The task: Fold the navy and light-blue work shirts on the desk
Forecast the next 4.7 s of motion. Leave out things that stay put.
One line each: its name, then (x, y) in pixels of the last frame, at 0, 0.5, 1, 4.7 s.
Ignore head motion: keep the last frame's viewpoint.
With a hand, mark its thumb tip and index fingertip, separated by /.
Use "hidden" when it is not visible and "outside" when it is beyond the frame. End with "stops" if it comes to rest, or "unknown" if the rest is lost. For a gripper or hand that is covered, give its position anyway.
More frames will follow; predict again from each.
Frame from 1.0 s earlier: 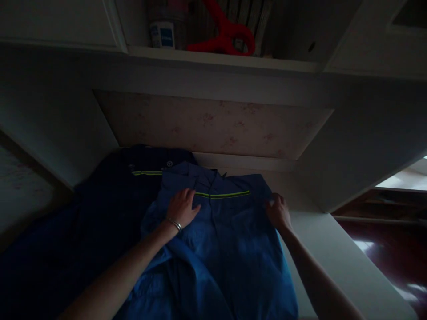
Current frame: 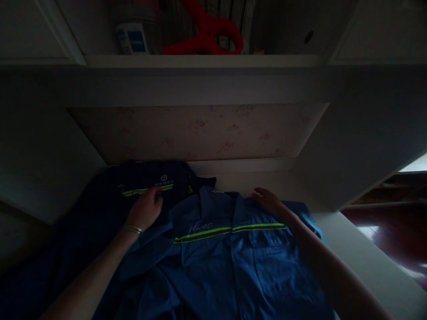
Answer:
light-blue work shirt: (234, 267) (224, 245) (220, 256) (230, 290)
left hand: (161, 200)/(162, 193) (185, 188)/(188, 188) (180, 261)/(182, 252) outside
right hand: (255, 195)/(254, 191) (244, 185)/(243, 185) (242, 236)/(239, 224) outside

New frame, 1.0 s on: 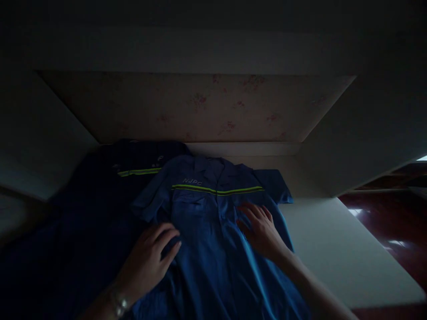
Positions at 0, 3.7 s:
light-blue work shirt: (217, 236) (225, 263)
left hand: (177, 240)/(179, 232) outside
right hand: (239, 218)/(237, 207) outside

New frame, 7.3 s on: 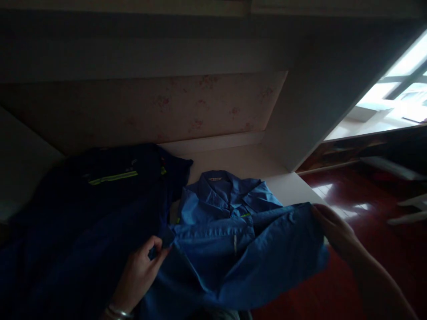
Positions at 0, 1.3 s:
light-blue work shirt: (237, 244) (225, 220)
left hand: (171, 248)/(163, 254) (185, 182)/(186, 173)

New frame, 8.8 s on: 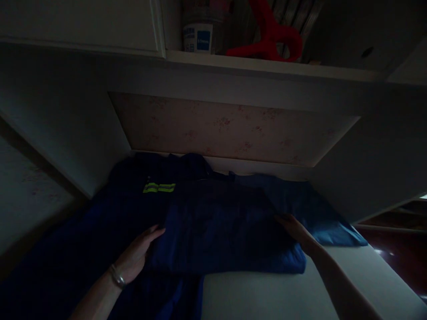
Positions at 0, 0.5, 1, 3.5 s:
navy work shirt with thin yellow stripe: (227, 229) (224, 232) (289, 197) (326, 209)
navy work shirt with wide reflective stripe: (113, 236) (113, 236) (113, 236) (206, 265)
left hand: (165, 227)/(168, 224) (189, 216)/(187, 216) (251, 186)/(244, 179) unknown
right hand: (273, 215)/(273, 211) (263, 208)/(262, 203) unknown

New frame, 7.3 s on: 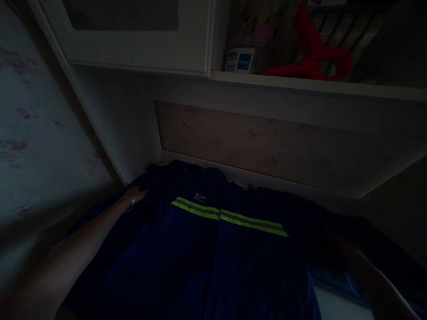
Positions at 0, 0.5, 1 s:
left hand: (149, 189)/(144, 190) (141, 189)/(139, 190) (188, 188)/(188, 181)

